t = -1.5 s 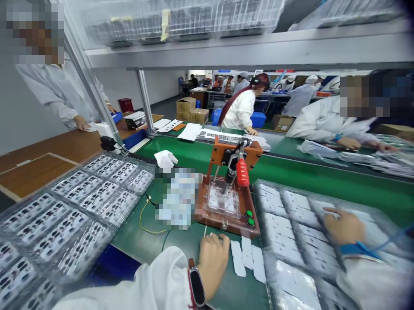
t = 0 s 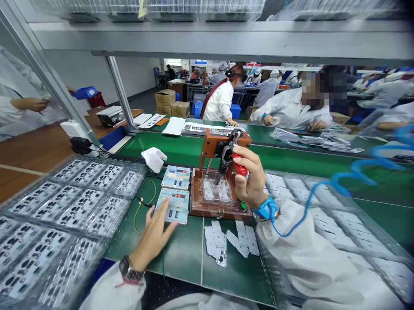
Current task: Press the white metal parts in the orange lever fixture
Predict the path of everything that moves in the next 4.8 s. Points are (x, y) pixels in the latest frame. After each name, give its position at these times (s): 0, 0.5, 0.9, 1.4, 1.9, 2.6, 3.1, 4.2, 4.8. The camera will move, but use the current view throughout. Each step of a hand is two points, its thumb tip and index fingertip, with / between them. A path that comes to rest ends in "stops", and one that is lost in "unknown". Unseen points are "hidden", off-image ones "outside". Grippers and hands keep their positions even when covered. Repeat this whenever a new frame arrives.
left hand: (174, 218)/(171, 197) (171, 191)/(176, 181) (171, 191)/(174, 180) (169, 190)/(173, 181) (167, 191)/(171, 183) (162, 189)/(167, 184) stops

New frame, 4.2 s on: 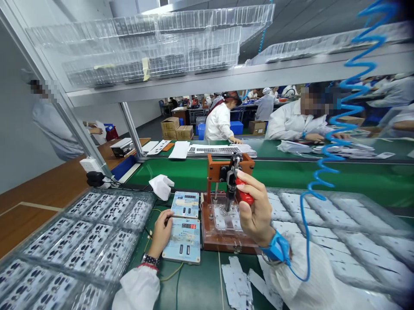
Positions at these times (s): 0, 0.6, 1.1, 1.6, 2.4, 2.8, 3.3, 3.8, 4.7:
red-handled press lever: (244, 192) (243, 191) (244, 191) (231, 137) stops
white metal part: (219, 218) (219, 218) (219, 218) (219, 218) (221, 220) (228, 222) (329, 198) (317, 195) hidden
white metal part: (236, 220) (236, 220) (236, 220) (236, 220) (234, 217) (234, 220) (336, 200) (323, 198) hidden
white metal part: (230, 283) (230, 283) (230, 283) (230, 283) (230, 283) (230, 283) (230, 283) (230, 283) (236, 289)
left hand: (170, 218)/(174, 214) (171, 218)/(174, 214) (171, 218)/(175, 214) (170, 218)/(174, 214) (172, 217)/(174, 214) (172, 218)/(174, 214) (172, 216)/(173, 214) (171, 216)/(172, 213) (227, 295)/(238, 276)
right hand: (239, 201)/(236, 186) (237, 200)/(235, 186) (237, 202)/(233, 190) (241, 130)/(239, 135) (224, 230)/(217, 217) (221, 229)/(219, 213) (319, 196)/(332, 196) (311, 192)/(316, 194) (284, 242)/(273, 242)

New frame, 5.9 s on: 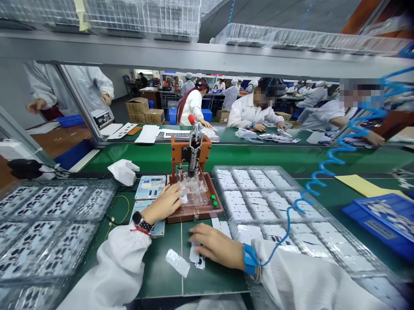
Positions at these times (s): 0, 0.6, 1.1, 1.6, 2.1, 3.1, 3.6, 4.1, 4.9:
red-handled press lever: (192, 120) (192, 120) (192, 120) (192, 120) (192, 120) (192, 120) (192, 120) (192, 120) (205, 150)
white metal part: (178, 263) (173, 264) (204, 210) (204, 190) (200, 198) (197, 194) stops
left hand: (183, 199)/(189, 192) (178, 198)/(181, 185) (181, 199)/(184, 186) (181, 198)/(184, 187) (181, 198)/(184, 188) (180, 198)/(184, 187) (180, 198)/(184, 188) (174, 201)/(178, 188) (159, 220)/(158, 192)
right hand: (194, 248)/(188, 243) (177, 276)/(167, 254) (200, 214)/(194, 197) (204, 191)/(202, 186) (197, 208)/(198, 194) (193, 200)/(191, 187) (192, 199)/(191, 188) (208, 181)/(203, 179) (194, 154)/(191, 147)

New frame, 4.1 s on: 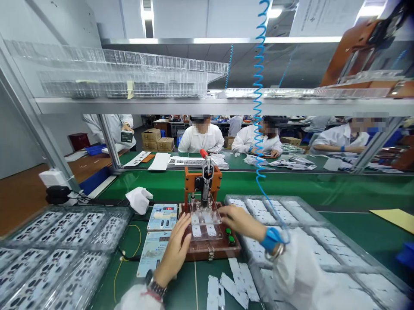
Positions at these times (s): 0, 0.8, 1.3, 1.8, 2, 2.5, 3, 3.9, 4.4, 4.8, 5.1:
red-handled press lever: (203, 153) (217, 182) (210, 192) (213, 194) stops
white metal part: (213, 293) (213, 293) (213, 293) (211, 299) (210, 294) (204, 291) (202, 297) (206, 296) (210, 288) (211, 288) (208, 291)
white metal part: (221, 298) (221, 298) (221, 298) outside (215, 309) (216, 305) (214, 299) (215, 291) (220, 287) (220, 287) (216, 290)
white metal part: (237, 274) (237, 274) (237, 274) (237, 274) (237, 274) (237, 274) (237, 274) hidden hidden (240, 288) hidden
left hand: (188, 234)/(192, 219) (171, 257)/(170, 223) (172, 269)/(172, 223) (165, 269)/(168, 225) (162, 269)/(166, 225) (162, 268)/(165, 224) outside/(211, 277) outside/(212, 283) (214, 308)/(218, 279) (214, 309)/(218, 278) outside/(216, 278)
right hand: (221, 213)/(216, 210) (209, 187)/(206, 181) (218, 211)/(207, 205) outside/(207, 289) outside/(204, 288) outside/(210, 289) outside/(205, 285) (224, 281)/(219, 269) (243, 285)/(227, 283) (245, 301)/(227, 281) (240, 308)/(221, 282)

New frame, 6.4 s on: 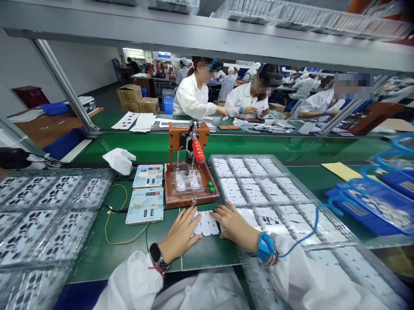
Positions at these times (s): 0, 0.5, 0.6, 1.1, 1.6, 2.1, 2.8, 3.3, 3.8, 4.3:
red-handled press lever: (198, 151) (198, 151) (198, 150) (191, 104) stops
white metal part: (180, 182) (180, 182) (180, 182) (180, 182) (180, 182) (182, 188) (184, 182) (239, 164) (256, 164) (271, 164)
white metal part: (194, 181) (194, 181) (194, 181) (194, 181) (196, 182) (190, 184) (189, 180) (241, 165) (258, 165) (273, 166)
left hand: (201, 236)/(203, 216) (208, 242)/(207, 217) (207, 247)/(206, 217) (203, 248)/(204, 218) (203, 245)/(206, 220) (201, 239)/(205, 221) stops
right hand: (223, 239)/(210, 214) (210, 180)/(209, 166) (200, 171)/(196, 155) (198, 89)/(194, 100) (195, 188)/(189, 183) (179, 193)/(175, 186) (179, 190)/(177, 178) (234, 168)/(235, 163) unknown

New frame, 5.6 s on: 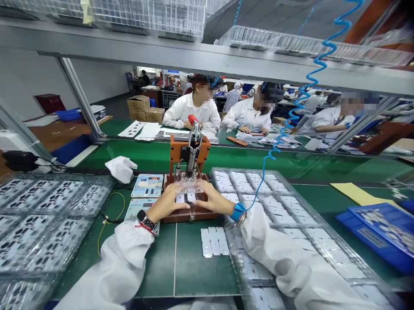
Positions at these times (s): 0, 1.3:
left hand: (192, 205)/(193, 184) (167, 189)/(172, 183)
right hand: (194, 203)/(190, 185) (193, 101)/(190, 121)

